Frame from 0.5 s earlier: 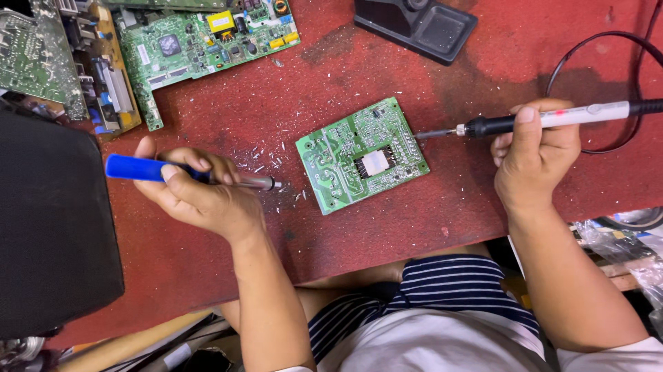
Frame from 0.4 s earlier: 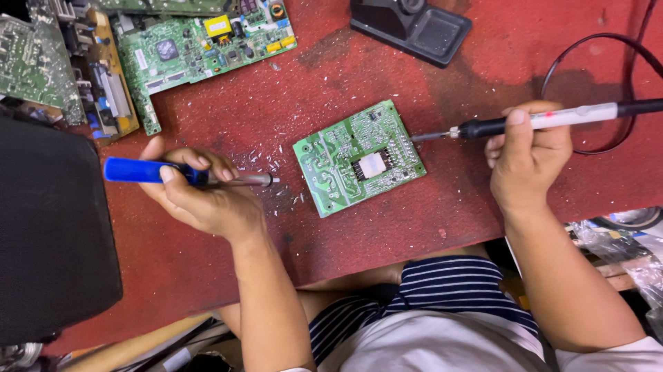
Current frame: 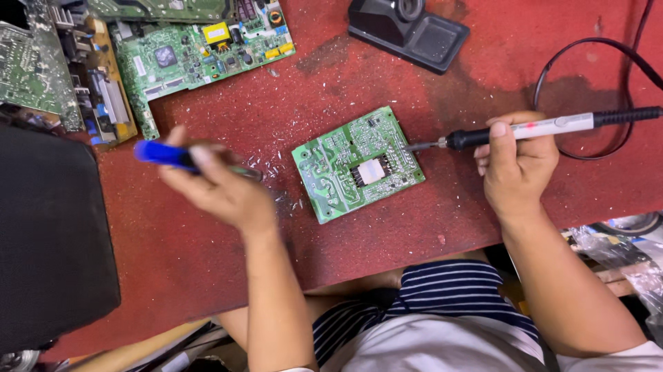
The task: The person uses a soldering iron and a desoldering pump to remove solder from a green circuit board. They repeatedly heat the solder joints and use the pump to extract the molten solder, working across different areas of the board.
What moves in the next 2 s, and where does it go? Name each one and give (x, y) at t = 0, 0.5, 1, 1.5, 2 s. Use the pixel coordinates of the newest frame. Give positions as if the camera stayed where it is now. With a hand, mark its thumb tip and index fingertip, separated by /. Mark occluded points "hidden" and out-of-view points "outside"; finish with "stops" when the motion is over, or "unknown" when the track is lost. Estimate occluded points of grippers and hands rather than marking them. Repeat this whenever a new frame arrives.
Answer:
blue and silver desoldering pump: (195, 161) (267, 168) (228, 180) (282, 151) (316, 135)
left hand: (196, 151)/(179, 136) (274, 166)/(267, 146) (176, 174)/(182, 160) (236, 137)/(233, 121) (307, 122)/(286, 106)

